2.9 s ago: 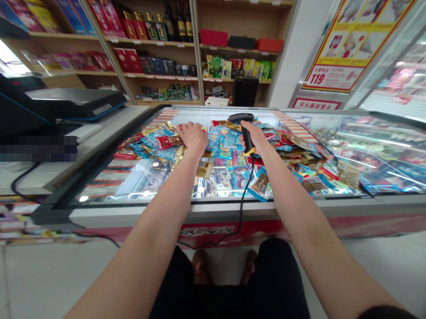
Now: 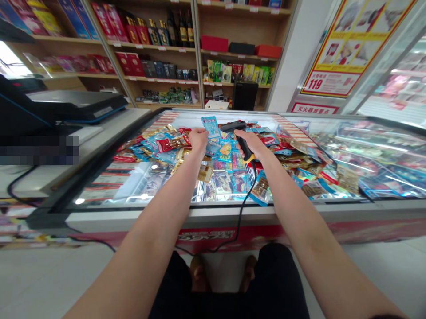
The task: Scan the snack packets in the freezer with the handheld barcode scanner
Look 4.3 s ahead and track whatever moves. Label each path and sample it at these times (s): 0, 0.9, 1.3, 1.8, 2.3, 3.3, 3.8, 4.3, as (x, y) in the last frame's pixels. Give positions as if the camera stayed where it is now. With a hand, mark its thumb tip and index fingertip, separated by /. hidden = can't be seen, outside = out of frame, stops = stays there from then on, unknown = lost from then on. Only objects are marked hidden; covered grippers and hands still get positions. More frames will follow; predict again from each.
black and yellow barcode scanner: (238, 132) (238, 131) (248, 128) (258, 124) (258, 124) (259, 123) (257, 124) (242, 129)
light blue snack packet: (210, 127) (208, 126) (207, 134) (200, 141) (200, 142) (200, 142) (200, 142) hidden
light blue snack packet: hidden hidden hidden hidden hidden (234, 139) (222, 133) (209, 126)
left hand: (209, 134)/(207, 130) (204, 133)/(203, 129) (197, 131)/(199, 126) (206, 139)/(205, 133) unknown
right hand: (232, 130)/(237, 139) (234, 130)/(237, 139) (243, 124)/(244, 131) (254, 118)/(253, 127) (254, 118)/(252, 127) (255, 119)/(252, 126) (252, 120)/(251, 127) (236, 126)/(240, 134)

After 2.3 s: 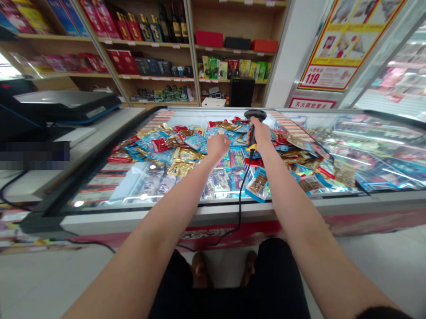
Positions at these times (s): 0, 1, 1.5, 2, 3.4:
black and yellow barcode scanner: (254, 121) (255, 119) (253, 120) (238, 126) (233, 129)
light blue snack packet: hidden (230, 136) (218, 130) (205, 124) (204, 123)
right hand: (250, 115)/(248, 123) (251, 116)/(248, 122) (248, 116)/(247, 123) (232, 123)/(236, 131) (227, 128)/(232, 136)

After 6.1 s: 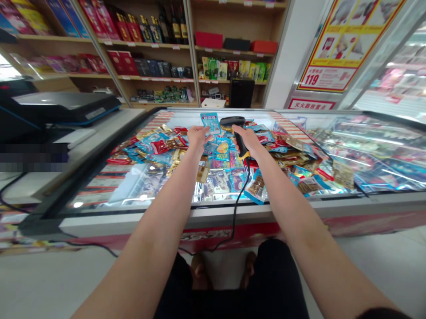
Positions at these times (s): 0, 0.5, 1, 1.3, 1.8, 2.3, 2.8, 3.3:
left hand: (212, 125)/(202, 128) (206, 127)/(200, 128) stops

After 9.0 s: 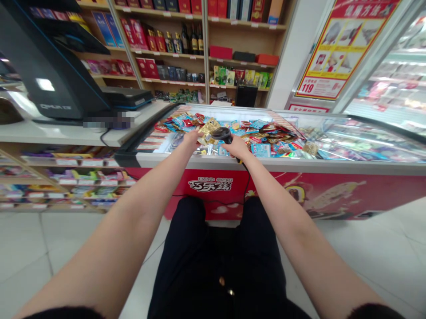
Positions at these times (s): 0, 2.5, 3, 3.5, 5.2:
black and yellow barcode scanner: (224, 136) (245, 144) (246, 144) (234, 139) (230, 137)
light blue snack packet: hidden (226, 144) (226, 139) (208, 130) (202, 130)
right hand: (222, 145)/(224, 141) (239, 148)/(237, 150) (239, 150)/(240, 152) (227, 146)/(229, 148) (224, 145)/(226, 150)

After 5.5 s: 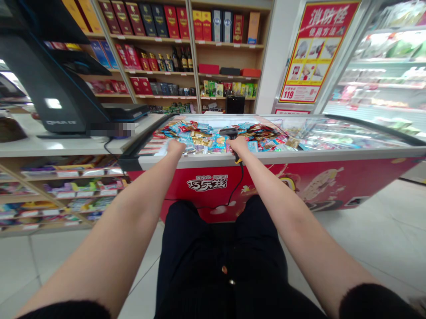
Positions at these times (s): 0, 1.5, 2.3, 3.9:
black and yellow barcode scanner: (232, 136) (260, 139) (218, 137) (256, 140)
light blue snack packet: hidden (240, 137) (199, 138) hidden
left hand: (187, 149)/(182, 143) (238, 140)/(236, 139) (199, 141)/(194, 138) (238, 148)/(230, 146)
right hand: (225, 141)/(227, 145) (254, 145)/(254, 146) (217, 146)/(220, 145) (252, 148)/(252, 150)

